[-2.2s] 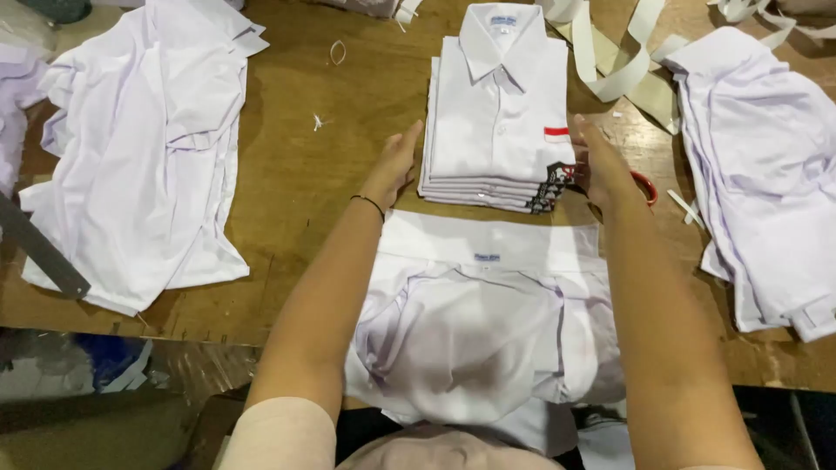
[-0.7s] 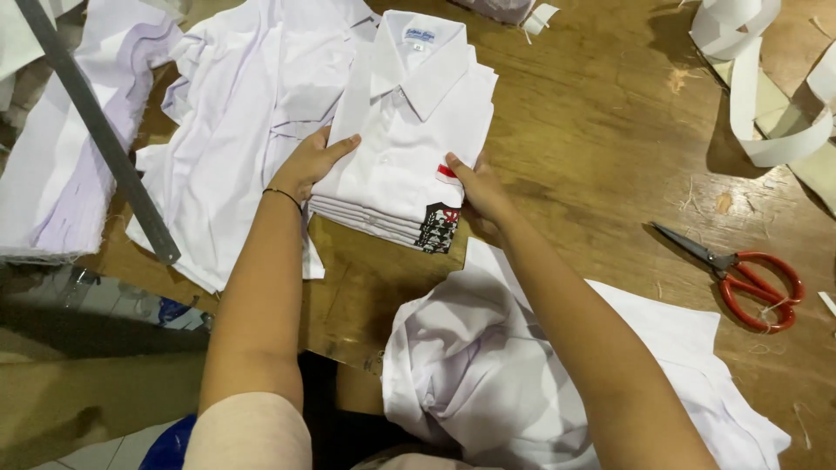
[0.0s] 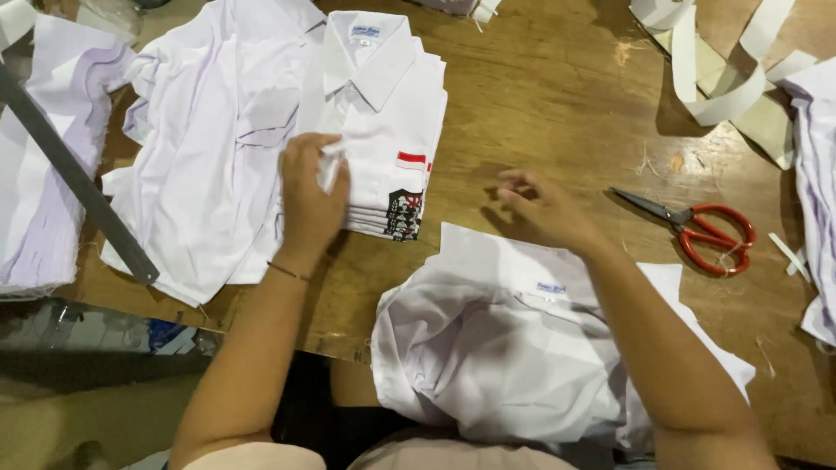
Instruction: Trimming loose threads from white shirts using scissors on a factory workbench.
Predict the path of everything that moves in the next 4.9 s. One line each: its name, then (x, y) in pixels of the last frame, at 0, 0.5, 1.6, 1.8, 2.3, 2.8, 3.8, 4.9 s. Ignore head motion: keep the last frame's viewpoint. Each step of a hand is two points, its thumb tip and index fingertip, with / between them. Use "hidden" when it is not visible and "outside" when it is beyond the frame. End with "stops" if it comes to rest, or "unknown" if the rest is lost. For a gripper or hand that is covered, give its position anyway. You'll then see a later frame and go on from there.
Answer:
unfolded white collared shirt: (522, 346) (542, 359) (571, 361) (569, 362) (557, 346) (566, 331) (552, 327) (547, 319)
left hand: (347, 165)/(341, 143) (459, 282)/(447, 244) (656, 317)/(641, 299) (657, 338)/(655, 307) (565, 290)/(567, 259) (502, 206)/(490, 204) (636, 297)/(647, 275) (641, 282)/(638, 284)
right hand: (499, 196)/(499, 179) (680, 335)/(705, 333) (717, 297)/(741, 268) (735, 296)/(754, 268) (734, 347)/(731, 338) (727, 271)/(721, 264) (656, 294)/(657, 291) (715, 251)/(720, 222)

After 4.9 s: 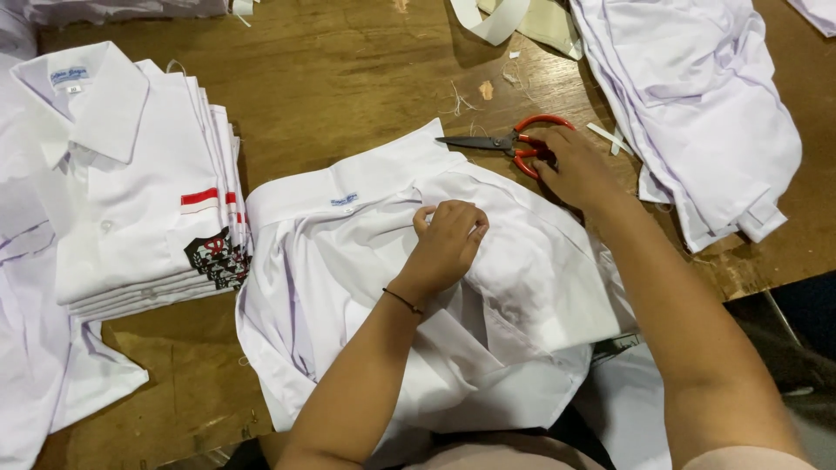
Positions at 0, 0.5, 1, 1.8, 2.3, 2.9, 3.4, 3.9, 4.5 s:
red-handled scissors: (512, 144) (543, 137) (585, 269) (573, 270) (570, 266) (548, 259) (547, 259) (572, 241) (518, 170)
left hand: (482, 226)/(484, 227) (485, 229)/(487, 220) (485, 225)/(490, 230) (488, 226)/(495, 230) (473, 208)/(477, 211) (471, 205)/(474, 206) (472, 204)/(473, 208) (454, 192)/(456, 193) (482, 206)/(476, 200)
right hand: (539, 165)/(531, 136) (560, 167)/(562, 132) (594, 298)/(613, 266) (580, 298)/(599, 271) (581, 301)/(595, 271) (559, 288)/(575, 257) (559, 285)/(574, 258) (560, 270)/(573, 255) (487, 223)/(514, 197)

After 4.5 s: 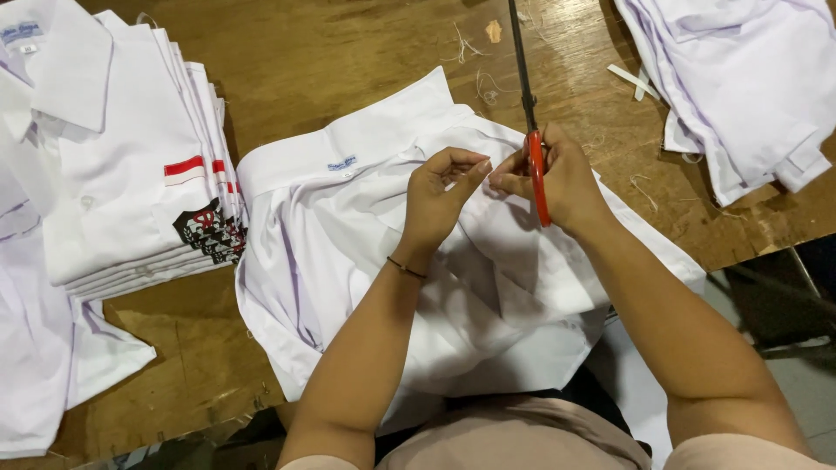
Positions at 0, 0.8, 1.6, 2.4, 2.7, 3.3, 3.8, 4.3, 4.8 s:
red-handled scissors: (532, 120) (593, 104) (593, 281) (572, 283) (574, 282) (575, 279) (571, 279) (589, 278) (602, 267)
left hand: (491, 163)/(484, 157) (479, 255)/(487, 232) (468, 236)/(466, 245) (470, 230)/(463, 240) (469, 231)/(465, 240) (470, 231)/(464, 241) (468, 229)/(464, 238) (451, 197)/(449, 202) (412, 179)/(433, 161)
right hand: (497, 182)/(527, 152) (556, 131)/(585, 127) (573, 315)/(607, 307) (584, 319)/(603, 300) (585, 316)/(601, 297) (586, 315)/(607, 292) (583, 315)/(605, 284) (594, 314)/(619, 307) (609, 303)/(627, 305)

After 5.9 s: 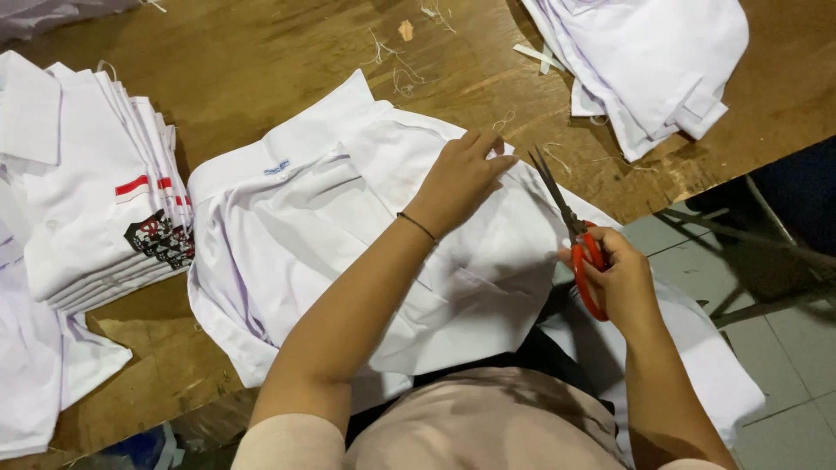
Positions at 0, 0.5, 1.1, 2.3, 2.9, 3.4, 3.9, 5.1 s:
unfolded white collared shirt: (389, 248) (395, 250) (392, 247) (372, 243) (369, 237) (362, 235) (350, 229) (354, 233)
red-handled scissors: (576, 231) (582, 232) (578, 228) (530, 194) (481, 116) (460, 114) (457, 120) (449, 120)
left hand: (494, 184)/(511, 164) (502, 150)/(491, 159) (419, 75)/(421, 99) (396, 124)/(394, 128) (382, 145)/(390, 146) (387, 149)/(388, 142) (380, 141)/(384, 144) (389, 154)/(395, 157)
right hand: (553, 259)/(569, 242) (557, 262)/(574, 246) (588, 261)/(576, 242) (517, 220)/(531, 199) (496, 133)/(501, 101) (484, 118)/(477, 95) (478, 126)/(477, 103) (466, 124)/(468, 106)

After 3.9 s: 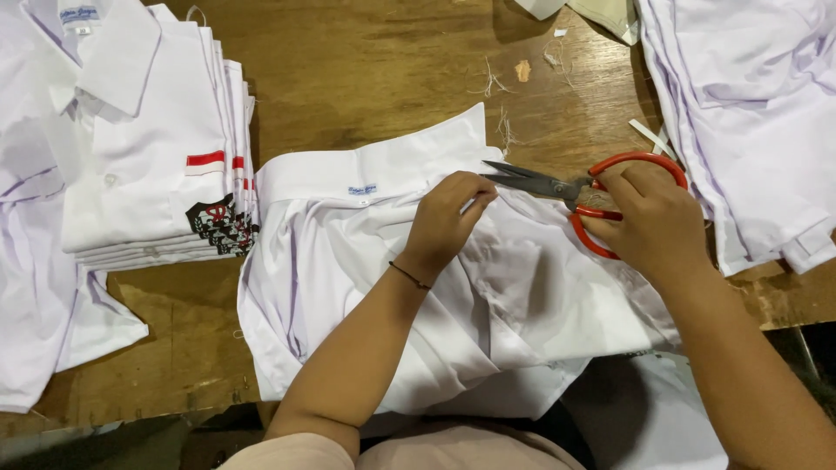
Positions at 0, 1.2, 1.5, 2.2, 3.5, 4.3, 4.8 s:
red-handled scissors: (572, 191) (558, 186) (556, 185) (574, 161) (572, 262) (574, 253) (616, 269)
left hand: (490, 194)/(492, 197) (488, 204)/(492, 208) (485, 206)/(492, 209) (472, 175)/(464, 180) (507, 182)/(503, 189) (498, 189)/(504, 201) (521, 204)/(533, 195)
right hand: (592, 203)/(603, 183) (575, 195)/(588, 180) (572, 196)/(589, 187) (556, 190)/(599, 199) (593, 266)/(556, 291) (599, 251)/(561, 286) (666, 290)/(598, 318)

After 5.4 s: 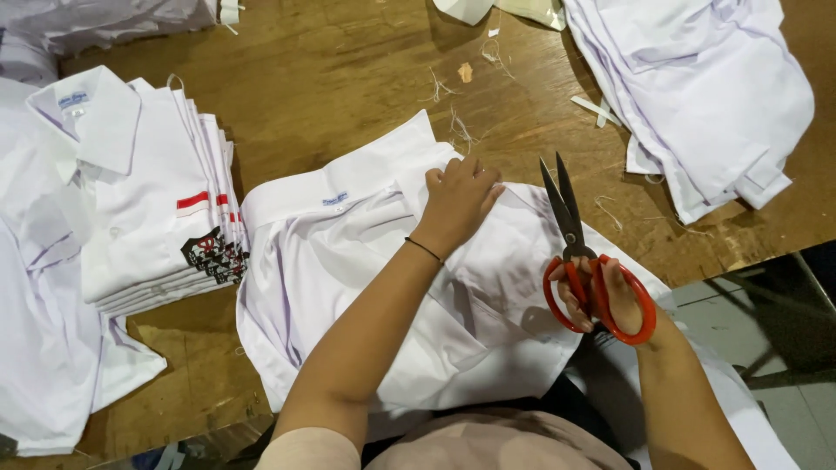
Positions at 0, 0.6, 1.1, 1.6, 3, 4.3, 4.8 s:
red-handled scissors: (576, 252) (587, 262) (579, 267) (581, 265) (572, 245) (554, 229) (549, 225)
left hand: (500, 190)/(494, 183) (491, 197)/(488, 195) (492, 204)/(481, 188) (503, 190)/(510, 185) (488, 191)/(495, 189) (497, 205)/(501, 210) (497, 206)/(501, 211)
right hand: (611, 252)/(551, 280) (618, 265)/(563, 288) (604, 277)/(558, 291) (608, 274)/(561, 291) (589, 252)/(563, 284) (572, 218)/(552, 262) (565, 215)/(546, 260)

